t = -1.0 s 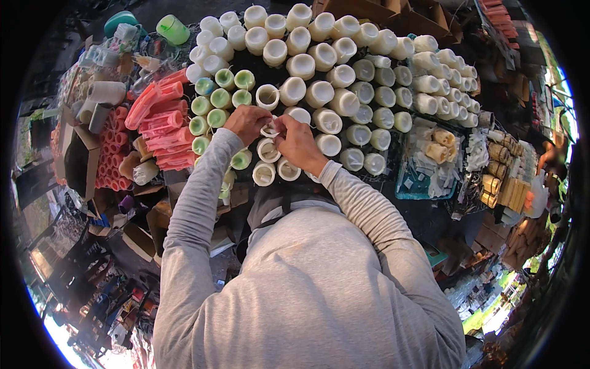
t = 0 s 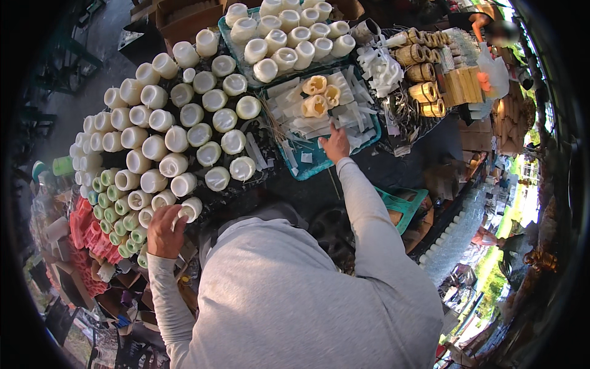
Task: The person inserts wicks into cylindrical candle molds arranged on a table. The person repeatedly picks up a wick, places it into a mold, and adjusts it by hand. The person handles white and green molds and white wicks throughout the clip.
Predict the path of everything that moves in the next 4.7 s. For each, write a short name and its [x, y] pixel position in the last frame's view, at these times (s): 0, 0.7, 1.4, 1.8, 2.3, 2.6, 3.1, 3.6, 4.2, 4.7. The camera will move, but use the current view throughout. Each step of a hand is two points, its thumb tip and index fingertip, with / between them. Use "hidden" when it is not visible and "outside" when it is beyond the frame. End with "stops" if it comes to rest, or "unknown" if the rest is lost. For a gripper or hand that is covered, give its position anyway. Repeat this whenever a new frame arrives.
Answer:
white translucent strip: hidden [315, 122] [323, 133] [330, 158] [244, 185] [176, 206] [170, 162] [178, 175] [149, 169] [128, 170]
left hand: [183, 219]/[178, 208] [230, 212]/[225, 202] [272, 189]/[273, 174] [320, 166]/[319, 158] [242, 192]/[241, 193] [160, 201]/[164, 192] [124, 176]/[125, 167] [136, 172]/[138, 167] [131, 175]/[130, 172] [126, 176]/[123, 165]
right hand: [320, 139]/[331, 128] [310, 121]/[323, 118] [326, 142]/[331, 144] [332, 163]/[328, 159] [245, 188]/[242, 178] [194, 196]/[188, 192] [172, 160]/[174, 160] [179, 178]/[183, 173] [150, 170]/[153, 160] [130, 177]/[129, 167]

